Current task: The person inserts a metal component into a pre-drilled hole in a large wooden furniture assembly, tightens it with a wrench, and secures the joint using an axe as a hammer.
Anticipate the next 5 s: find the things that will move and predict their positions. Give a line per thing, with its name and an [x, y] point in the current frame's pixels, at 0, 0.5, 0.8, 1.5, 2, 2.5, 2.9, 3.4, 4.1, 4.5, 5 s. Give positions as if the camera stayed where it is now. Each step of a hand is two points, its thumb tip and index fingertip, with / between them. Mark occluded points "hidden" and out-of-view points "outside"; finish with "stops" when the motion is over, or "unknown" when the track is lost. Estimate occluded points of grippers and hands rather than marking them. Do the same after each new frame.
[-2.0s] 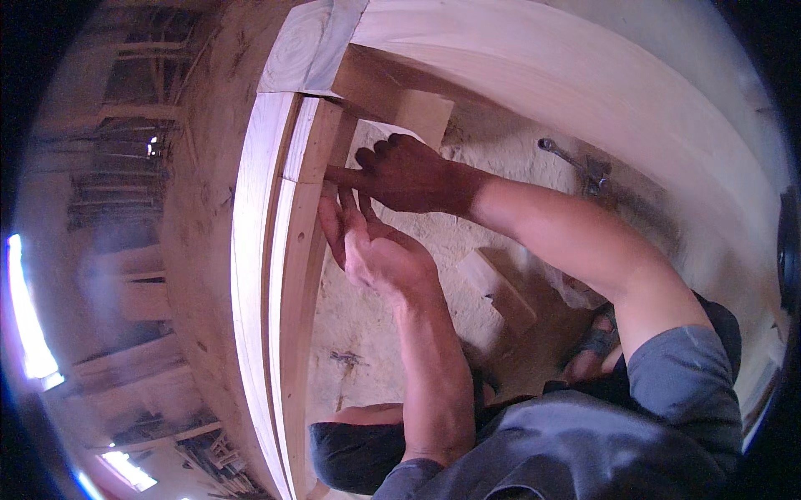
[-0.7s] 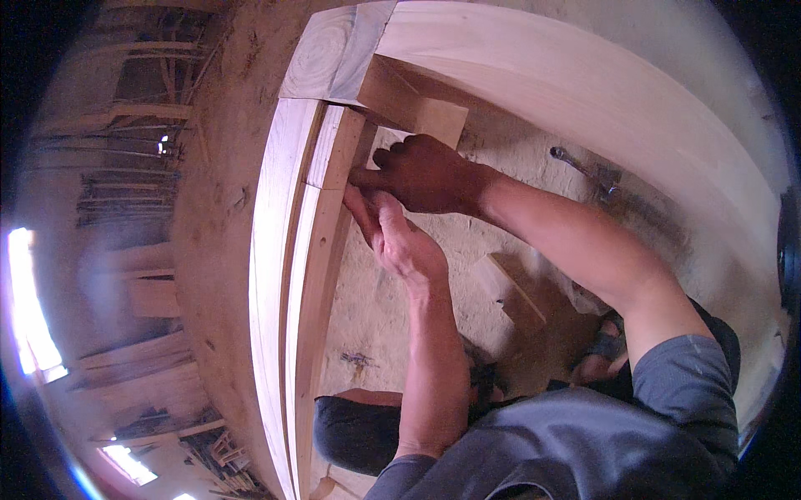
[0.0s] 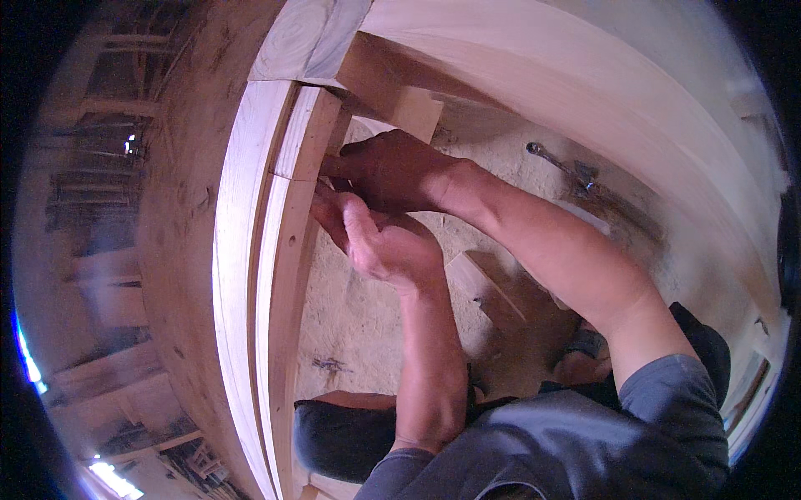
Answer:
left hand: [346, 196]/[320, 169] [335, 201]/[320, 164] [315, 221]/[313, 183] [192, 258]/[185, 238] [288, 290]/[296, 252] [337, 219]/[319, 186] [340, 194]/[327, 165] [342, 197]/[316, 158] [335, 193]/[324, 156] [324, 206]/[309, 166] [310, 207]/[308, 156]
right hand: [343, 194]/[325, 176] [348, 200]/[309, 178] [323, 197]/[294, 191] [295, 173]/[287, 178] [300, 176]/[297, 169] [309, 163]/[291, 173] [316, 163]/[283, 159] [347, 202]/[316, 171] [354, 182]/[334, 166] [345, 189]/[315, 174] [350, 186]/[317, 164]

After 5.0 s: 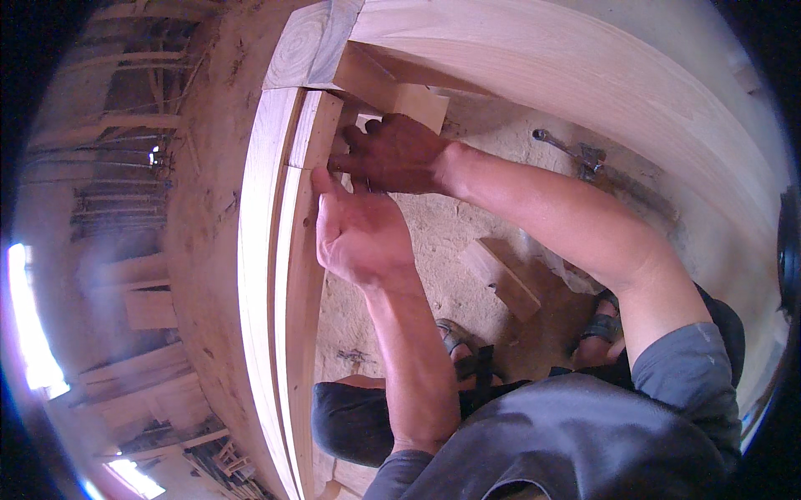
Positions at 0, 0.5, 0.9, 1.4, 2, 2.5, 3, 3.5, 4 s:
small metal nut: hidden hidden hidden hidden hidden hidden hidden [333, 155] [383, 177]
left hand: [320, 194]/[318, 152] [329, 202]/[317, 171] [332, 203]/[320, 167] [335, 200]/[327, 161] [339, 199]/[329, 166] [375, 212]/[364, 199] [364, 211]/[352, 203] [352, 214]/[341, 205] [373, 185]/[367, 182]
right hand: [360, 178]/[328, 159] [361, 172]/[333, 163] [364, 170]/[341, 157] [384, 164]/[346, 155] [382, 173]/[342, 159] [361, 185]/[329, 166] [351, 183]/[339, 167] [341, 164]/[334, 155] [388, 179]/[383, 177]

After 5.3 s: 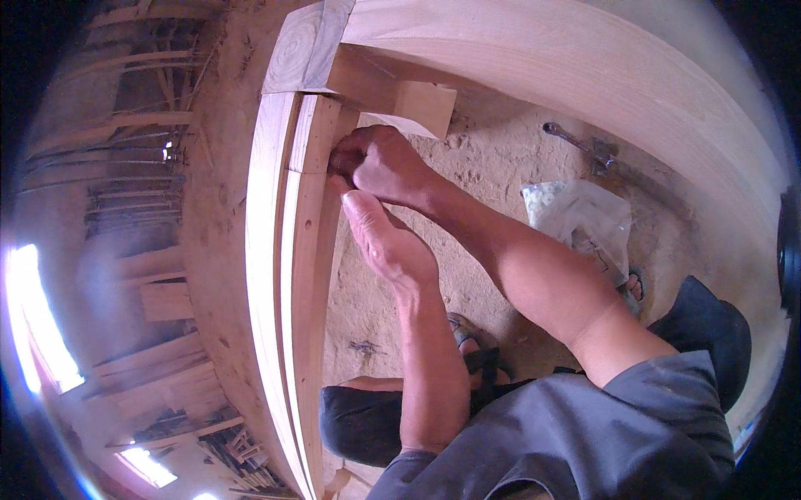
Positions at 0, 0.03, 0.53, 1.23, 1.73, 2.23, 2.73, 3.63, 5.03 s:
left hand: [346, 198]/[346, 170] [348, 197]/[347, 170] [336, 198]/[339, 168] [340, 188]/[349, 161] [341, 185]/[333, 156] [337, 183]/[351, 149] [335, 173]/[345, 139] [332, 183]/[338, 147] [332, 192]/[340, 154]
right hand: [342, 169]/[333, 163] [342, 164]/[334, 159] [336, 162]/[329, 153] [344, 191]/[328, 171] [350, 191]/[328, 161] [392, 159]/[365, 161] [374, 163]/[367, 152] [369, 175]/[360, 163] [374, 164]/[348, 148]

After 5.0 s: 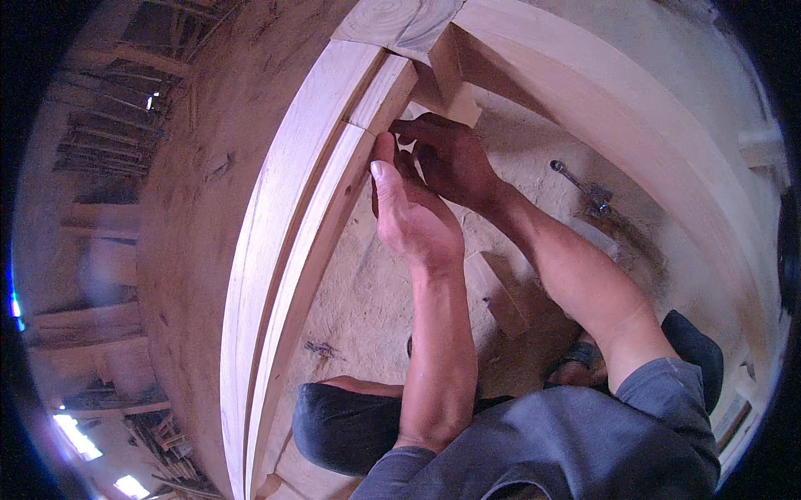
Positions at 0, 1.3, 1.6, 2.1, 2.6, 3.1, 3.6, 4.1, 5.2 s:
left hand: [374, 166]/[386, 131] [419, 155]/[393, 124] [415, 159]/[391, 130] [403, 161]/[387, 131] [398, 174]/[377, 152] [402, 179]/[372, 146] [387, 187]/[351, 130] [392, 171]/[356, 138] [389, 197]/[360, 167]
right hand: [411, 152]/[392, 128] [418, 143]/[403, 128] [438, 156]/[416, 138] [429, 159]/[394, 129] [452, 140]/[429, 131] [454, 144]/[441, 138] [446, 150]/[419, 144] [411, 154]/[386, 132] [385, 174]/[365, 147]

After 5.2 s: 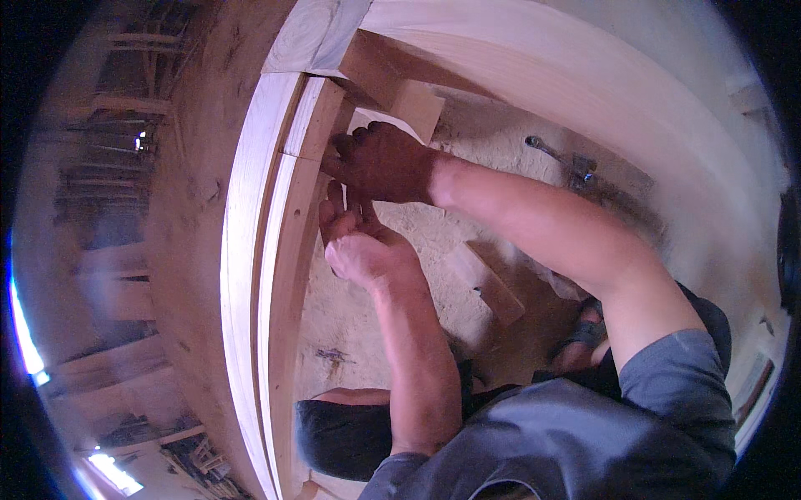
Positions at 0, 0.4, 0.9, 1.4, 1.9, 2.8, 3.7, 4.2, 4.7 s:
clear plastic bag of hardware: [551, 275] [551, 275] [551, 275] [561, 229] [556, 229] [523, 205] stops
small dark metal fastener: hidden hidden hidden hidden hidden [477, 170] [340, 169] [375, 161] [391, 155]
left hand: [349, 207]/[320, 182] [337, 210]/[319, 191] [505, 217]/[493, 199] [533, 234]/[527, 219] [534, 228]/[529, 218] [458, 178]/[449, 173] [370, 205]/[341, 167] [403, 180]/[339, 161] [415, 174]/[350, 157]
right hand: [348, 183]/[325, 161] [337, 185]/[316, 155] [513, 170]/[507, 174] [574, 258]/[570, 249] [531, 227]/[534, 215] [477, 160]/[471, 168] [342, 169]/[319, 168] [382, 167]/[342, 157] [379, 150]/[353, 144]

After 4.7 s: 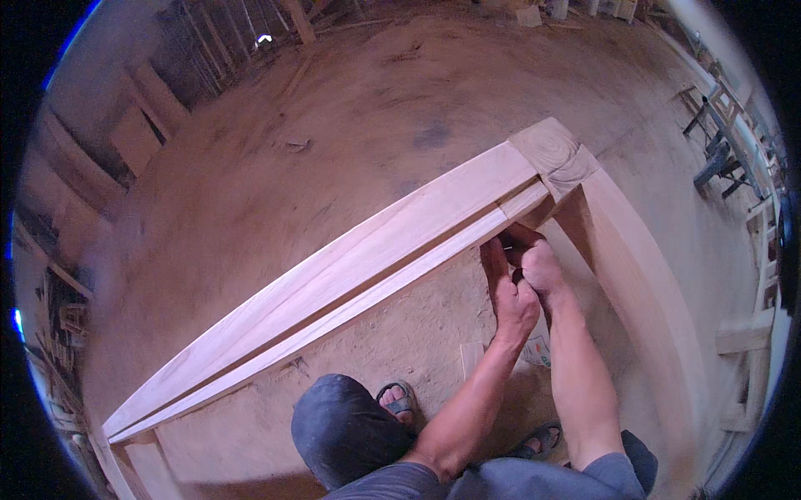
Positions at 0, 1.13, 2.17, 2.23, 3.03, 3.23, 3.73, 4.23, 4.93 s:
left hand: [519, 277]/[493, 235] [517, 269]/[494, 230] [510, 274]/[506, 230] [508, 276]/[507, 233] [511, 248]/[506, 225] [510, 247]/[506, 222] [513, 247]/[515, 229] [508, 247]/[508, 223] [482, 249]/[492, 227]
right hand: [507, 245]/[492, 227] [506, 250]/[494, 226] [527, 251]/[507, 224] [527, 252]/[506, 224] [499, 249]/[502, 238] [498, 252]/[500, 240] [505, 257]/[508, 248] [502, 253]/[504, 242] [498, 249]/[498, 237]

